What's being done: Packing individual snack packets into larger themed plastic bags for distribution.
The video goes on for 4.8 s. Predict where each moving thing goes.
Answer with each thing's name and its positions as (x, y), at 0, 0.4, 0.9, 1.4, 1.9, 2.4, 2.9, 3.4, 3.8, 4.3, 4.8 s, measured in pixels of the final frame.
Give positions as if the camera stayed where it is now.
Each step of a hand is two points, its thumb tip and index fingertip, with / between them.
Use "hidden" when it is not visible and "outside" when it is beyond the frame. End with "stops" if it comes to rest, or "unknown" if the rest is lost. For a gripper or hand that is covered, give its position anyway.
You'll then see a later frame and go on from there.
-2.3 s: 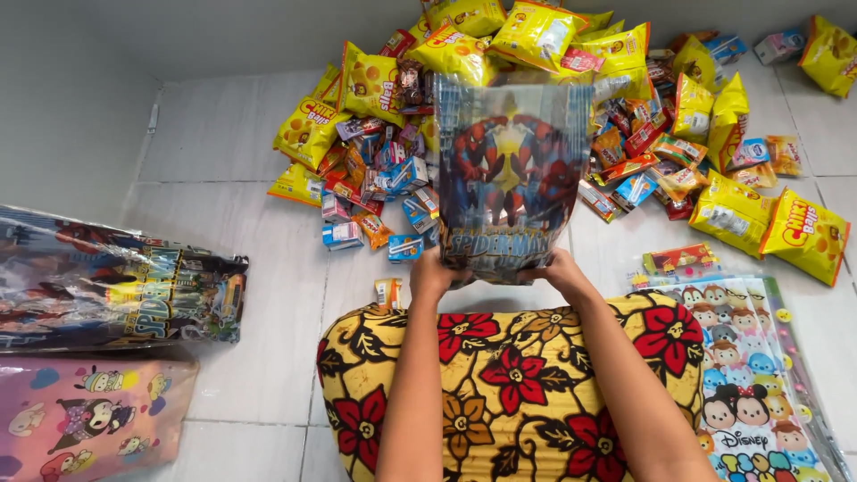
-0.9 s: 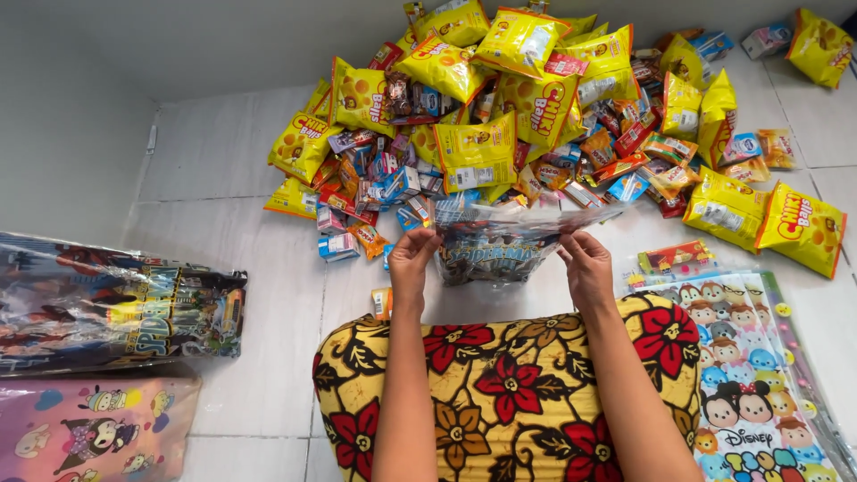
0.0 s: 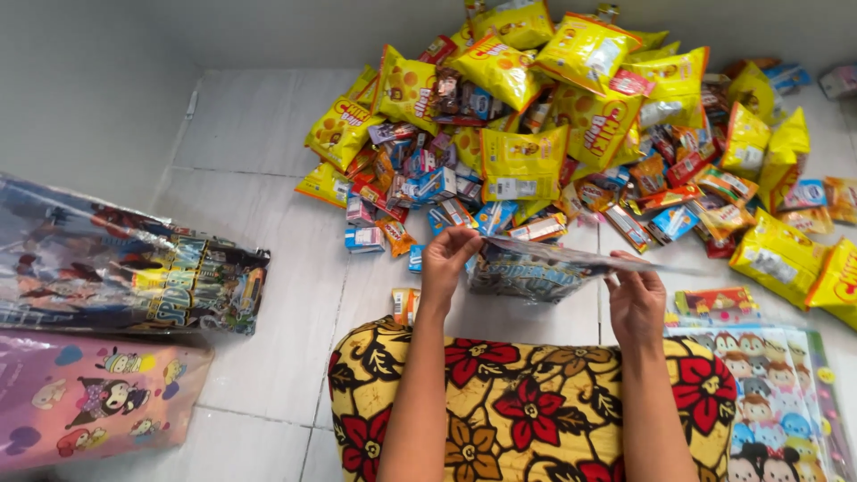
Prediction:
Spider-Man plastic gift bag: (533, 269) (551, 272) (572, 291) (573, 273) (511, 256) (559, 270) (559, 270) (559, 270) (559, 270) (552, 253) (560, 258)
yellow Chiki Balls packet: (325, 185) (325, 185) (321, 184) (304, 159) (387, 191) (451, 248) (448, 254) (446, 268) (435, 268) (432, 261) (432, 262)
left hand: (482, 239)/(476, 233) (346, 186)/(338, 183) (329, 203)/(332, 195) (312, 180)/(309, 176) (336, 210)/(330, 218) (398, 257)/(389, 263) (393, 270)/(391, 259) (389, 269)/(406, 272) (377, 266)/(388, 276) stops
right hand: (627, 265)/(626, 260) (625, 272)/(620, 252) (629, 294)/(622, 256) (671, 252)/(654, 229) (629, 190)/(661, 173) (485, 268)/(497, 259) (486, 256)/(505, 242) (478, 267)/(486, 263) (501, 284)/(506, 277) (628, 175)/(637, 140) (630, 164)/(631, 146)

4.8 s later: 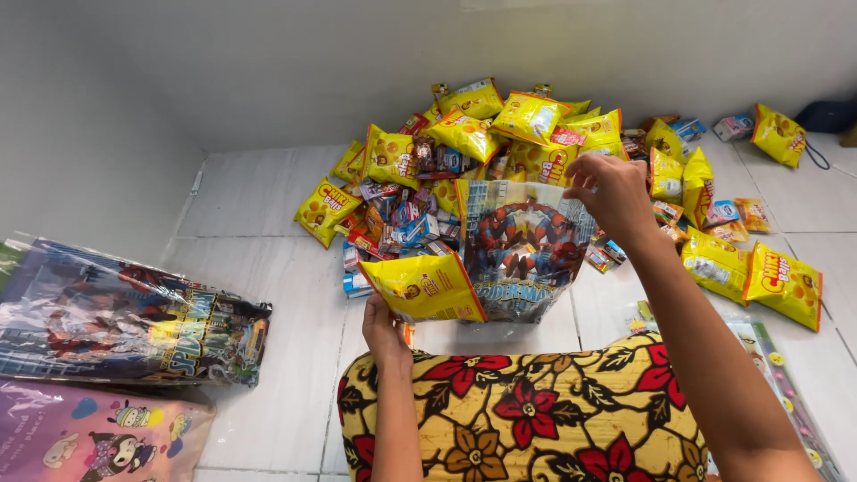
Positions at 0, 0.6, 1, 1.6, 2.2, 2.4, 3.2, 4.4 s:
Spider-Man plastic gift bag: (522, 250) (527, 253) (525, 266) (525, 271) (522, 270) (522, 267) (509, 269) (365, 214)
yellow Chiki Balls packet: (423, 288) (424, 288) (409, 249) (542, 170) (562, 228) (542, 245) (513, 255) (345, 192)
left hand: (375, 296)/(390, 303) (376, 297)/(391, 305) (349, 253)/(366, 258) (481, 142)/(480, 139) (547, 199)/(539, 200) (539, 218)/(527, 218) (497, 311)/(488, 291) (345, 255)/(338, 257)
right hand: (568, 189)/(566, 175) (568, 211)/(568, 216) (572, 230)/(566, 222) (598, 239)/(596, 214) (615, 223)/(613, 216) (613, 218)/(612, 207) (519, 304)/(530, 269) (546, 278)/(534, 269)

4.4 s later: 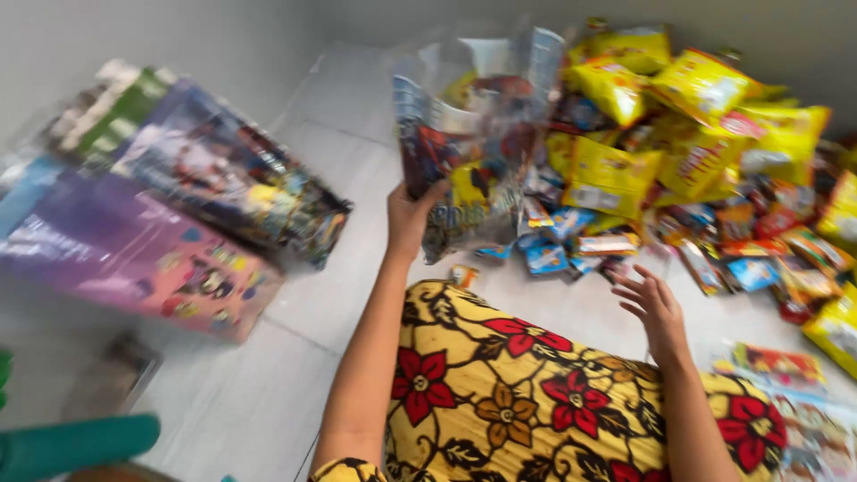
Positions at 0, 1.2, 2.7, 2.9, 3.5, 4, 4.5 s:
Spider-Man plastic gift bag: (469, 147) (214, 275) stops
Disney Tsum Tsum plastic gift bag: (810, 435) (810, 435) (810, 435) (810, 435) (810, 435) outside outside
left hand: (449, 181)/(439, 181) (211, 314)/(192, 316) (572, 287)/(588, 252) (589, 369)/(597, 367) (604, 345)/(600, 334) (605, 344)/(600, 333) (610, 344)/(607, 333)
right hand: (649, 280)/(636, 265) (604, 290)/(601, 284) (820, 403)/(832, 399) (739, 443)/(749, 431) (741, 432)/(743, 436) (794, 442)/(848, 457) (849, 452)/(855, 452)

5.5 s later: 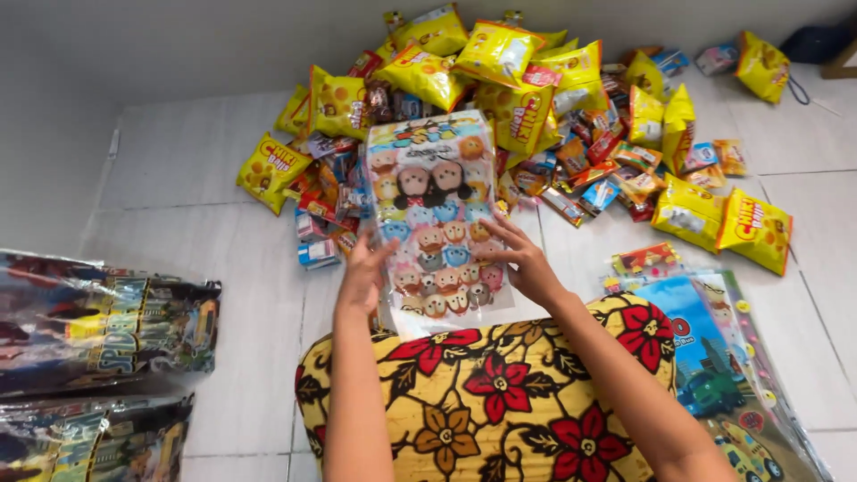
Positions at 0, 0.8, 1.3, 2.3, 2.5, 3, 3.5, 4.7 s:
Disney Tsum Tsum plastic gift bag: (439, 225) (436, 207) (446, 219) (457, 199) (456, 202) (453, 210) (451, 209) (444, 202)
small blue and pink milk carton: hidden hidden hidden (509, 214) (514, 219) (544, 200) (466, 263) (478, 275)
left hand: (399, 245)/(385, 223) (403, 290)/(384, 272) (442, 281)/(444, 282) (434, 294)/(447, 275) (434, 294)/(447, 275) (434, 297)/(447, 275) (436, 295)/(447, 274) (427, 281)/(449, 267)
right hand: (499, 258)/(472, 255) (486, 272)/(488, 268) (483, 278)/(489, 275) (503, 232)/(505, 205) (512, 227)/(516, 203) (557, 202)/(542, 197) (463, 277)/(466, 253) (510, 235)/(511, 222)

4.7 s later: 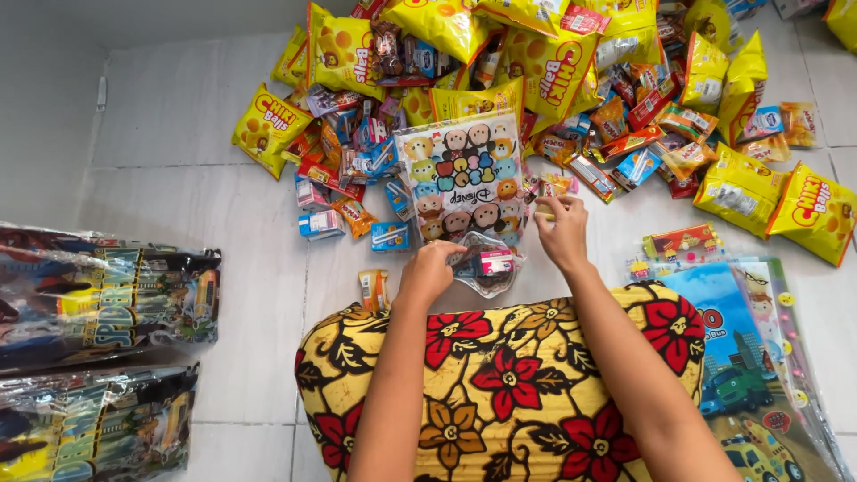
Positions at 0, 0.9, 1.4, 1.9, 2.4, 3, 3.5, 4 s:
orange and white snack packet: (552, 195) (507, 217) (472, 253) (465, 278) stops
orange-brown wafer bar: (592, 177) (592, 177) (592, 177) (592, 177) (585, 184) (592, 187) (484, 252) (464, 251)
right hand: (535, 215)/(537, 202) (524, 224)/(532, 212) (482, 259)/(483, 248) (530, 198)/(536, 187) (584, 208)/(596, 193) (587, 192)/(605, 189) (491, 260)/(492, 244) (482, 299)/(481, 259)

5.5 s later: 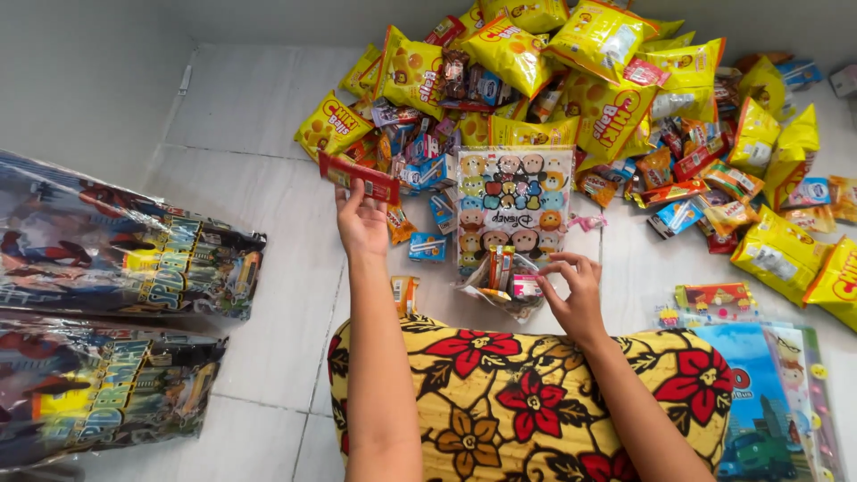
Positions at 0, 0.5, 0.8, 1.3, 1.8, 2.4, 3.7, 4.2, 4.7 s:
red wafer bar: (359, 177) (490, 245) (480, 250) (481, 264) (480, 275) (480, 275) (480, 275) (480, 275) hidden
left hand: (359, 174)/(345, 177) (508, 262)/(502, 240) (487, 266)/(484, 245) (492, 271)/(489, 246) (489, 253)/(480, 227) (483, 263)/(483, 252) (463, 256)/(470, 248) (463, 298)/(464, 283) (453, 275)/(455, 276)
right hand: (539, 277)/(543, 276) (547, 281)/(549, 276) (556, 280)/(558, 276) (573, 262)/(576, 252) (564, 246)/(562, 227) (565, 236)/(563, 233) (500, 257)/(488, 251) (554, 294)/(550, 280) (556, 286)/(558, 282)

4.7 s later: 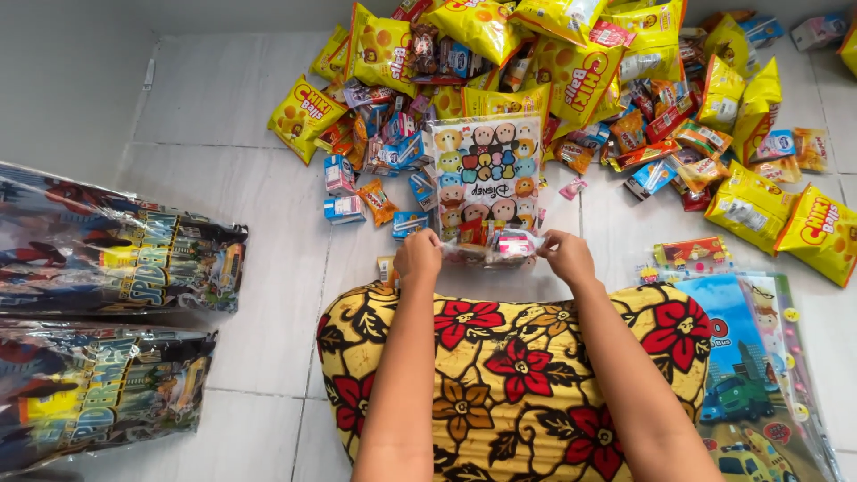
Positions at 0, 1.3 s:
Disney Tsum Tsum plastic gift bag: (487, 185) (516, 210)
left hand: (438, 251)/(441, 252) (439, 175)/(430, 184)
right hand: (540, 254)/(542, 250) (603, 183)/(616, 180)

